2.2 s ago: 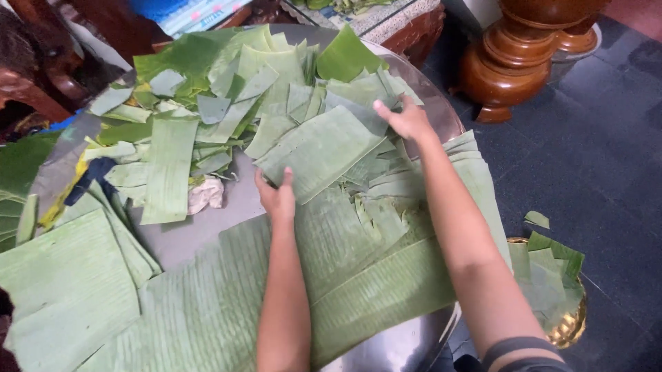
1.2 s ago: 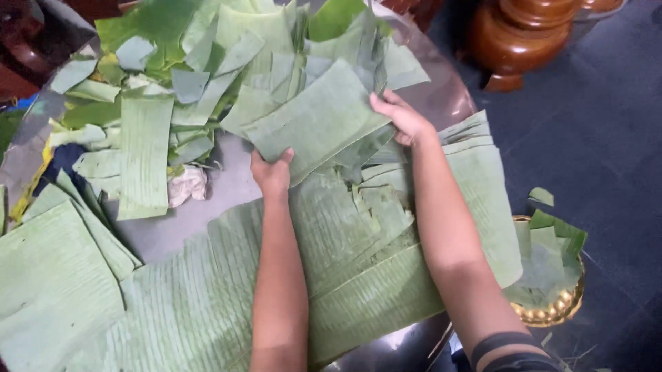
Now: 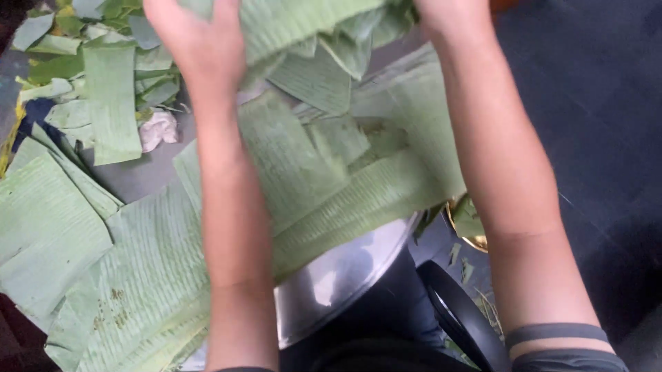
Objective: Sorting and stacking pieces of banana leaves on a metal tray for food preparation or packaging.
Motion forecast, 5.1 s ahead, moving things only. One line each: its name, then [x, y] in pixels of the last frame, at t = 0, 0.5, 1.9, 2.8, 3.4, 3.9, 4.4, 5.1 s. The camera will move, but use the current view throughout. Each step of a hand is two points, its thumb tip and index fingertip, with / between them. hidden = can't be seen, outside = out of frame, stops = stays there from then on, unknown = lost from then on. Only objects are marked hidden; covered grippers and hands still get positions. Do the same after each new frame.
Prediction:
bunch of banana leaf scraps: [316, 23] [446, 98] [502, 206] stops
small rectangular banana leaf strip: hidden hidden [313, 64] [517, 94] [522, 205] [517, 202] stops
ribbed banana leaf sheet with brown specks: [176, 248] [176, 248] [176, 248] [176, 248] [176, 248] [176, 248] [176, 248] [193, 229]
left hand: outside [482, 140]/[436, 123] [319, 324]/[323, 316] unknown

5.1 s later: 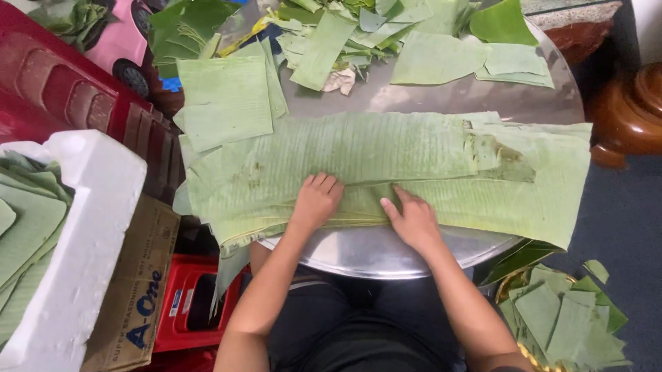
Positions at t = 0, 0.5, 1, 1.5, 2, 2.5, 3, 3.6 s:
ribbed banana leaf sheet with brown specks: [336, 151] [345, 178] [343, 168] [339, 172] [337, 165] [338, 166] [325, 161] [319, 162]
broad pale banana leaf piece: hidden hidden hidden [434, 140] [475, 138] [537, 136] [425, 140] [425, 140]
left hand: [341, 187]/[336, 191] [392, 223]/[388, 198] [372, 178]/[371, 157] [370, 165]/[372, 148] [374, 142]/[373, 127] [361, 136]/[359, 122] [338, 176]/[333, 153] [350, 202]/[362, 165]
right hand: [383, 201]/[394, 189] [430, 192]/[443, 198] [421, 173]/[435, 168] [442, 149]/[456, 159] [497, 172]/[511, 176] [575, 182]/[583, 157] [306, 253]/[298, 231] [345, 243]/[338, 234]

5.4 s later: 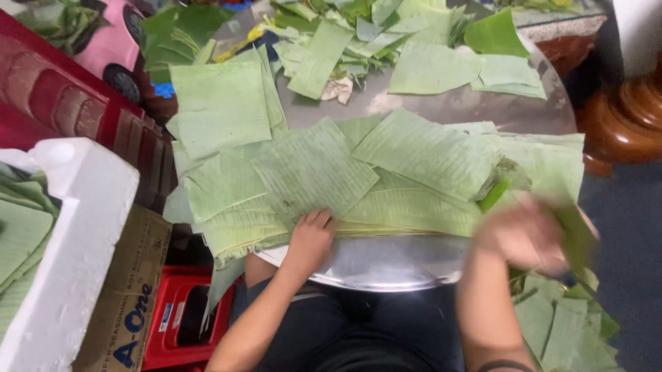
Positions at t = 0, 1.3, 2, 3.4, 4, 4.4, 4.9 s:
ribbed banana leaf sheet with brown specks: [316, 174] [323, 170] [327, 168] stops
left hand: [327, 235]/[332, 228] [302, 223]/[305, 222] [302, 226]/[308, 225] [342, 192]/[346, 172] stops
right hand: [543, 266]/[551, 243] [314, 225]/[319, 221] [313, 229]/[320, 230] [315, 238]/[320, 235] [317, 230]/[326, 225] [317, 230]/[326, 225] [323, 231]/[330, 226]

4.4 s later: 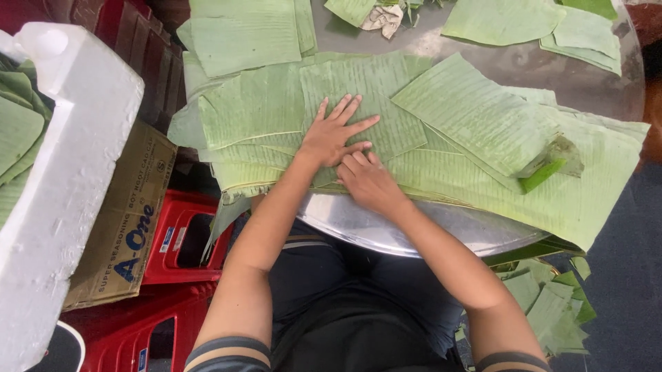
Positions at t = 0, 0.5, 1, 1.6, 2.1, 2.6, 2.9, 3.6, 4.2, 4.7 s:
ribbed banana leaf sheet with brown specks: [360, 109] [360, 109] [361, 109] [361, 110] [360, 111] [360, 112] [363, 111] [357, 104] [349, 82] outside
left hand: [372, 146]/[379, 120] [371, 145]/[379, 119] [372, 145]/[379, 119] [368, 149]/[379, 120] [368, 149]/[377, 120] [372, 150]/[379, 121] [374, 150]/[380, 121] [406, 170]/[426, 148] [317, 96]/[325, 89] [259, 22]/[270, 7]
right hand: [335, 180]/[345, 176] [341, 181]/[349, 178] [389, 181]/[396, 179] [356, 174]/[365, 171] [357, 172]/[366, 166] [366, 179]/[374, 174] [386, 180]/[396, 179] [443, 182]/[447, 184] [522, 311]/[537, 305] [512, 313]/[516, 301]

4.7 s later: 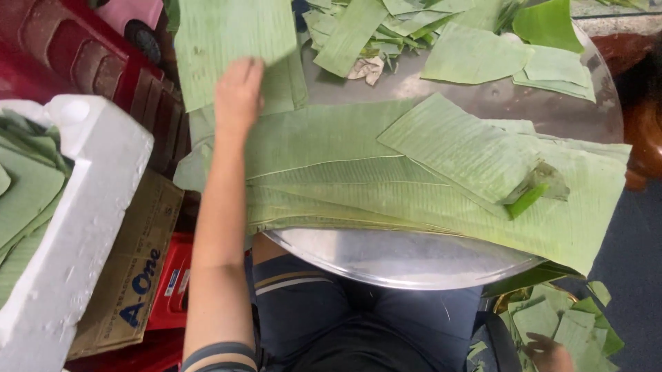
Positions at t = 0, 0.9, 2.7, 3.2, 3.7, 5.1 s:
ribbed banana leaf sheet with brown specks: [236, 46] [258, 64] stops
broad pale banana leaf piece: [455, 147] [392, 168] [351, 150] [359, 156] [396, 189] [386, 149]
left hand: [247, 79]/[255, 67] [331, 195]/[338, 181] [407, 197]/[422, 176] [422, 183]/[423, 177] [415, 185]/[423, 176] [424, 189]/[444, 179]
right hand: [522, 342]/[524, 329] [492, 248]/[491, 253] unknown

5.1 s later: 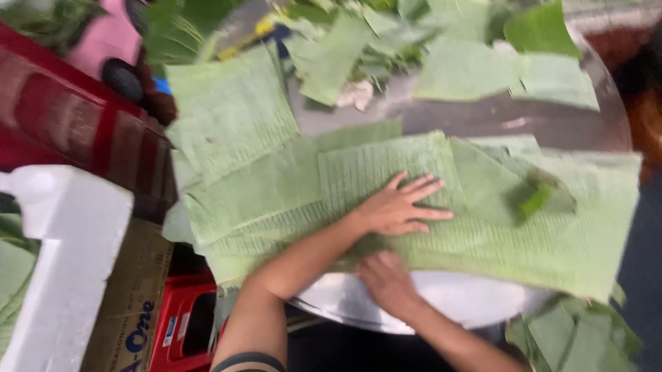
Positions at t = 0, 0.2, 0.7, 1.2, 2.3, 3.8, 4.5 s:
broad pale banana leaf piece: [385, 186] [383, 184] [381, 189] [246, 62] [253, 138] stops
long banana leaf strip: [279, 181] [279, 181] [279, 181] [279, 181] [349, 180] [390, 350] [390, 350]
angular banana leaf piece: [488, 181] [488, 181] [488, 181] [488, 181] [488, 181] [395, 205] [376, 218]
left hand: [430, 231]/[451, 217] [427, 238]/[442, 225] [426, 226]/[410, 235] [224, 88]/[211, 88] [358, 195]/[357, 191] [361, 228]/[335, 165] [378, 270]/[381, 239]
right hand: [361, 272]/[358, 271] [463, 285]/[456, 285] [570, 368]/outside [514, 323]/[519, 326] [404, 195]/[406, 194] [354, 291]/[348, 283] [448, 190]/[438, 215]

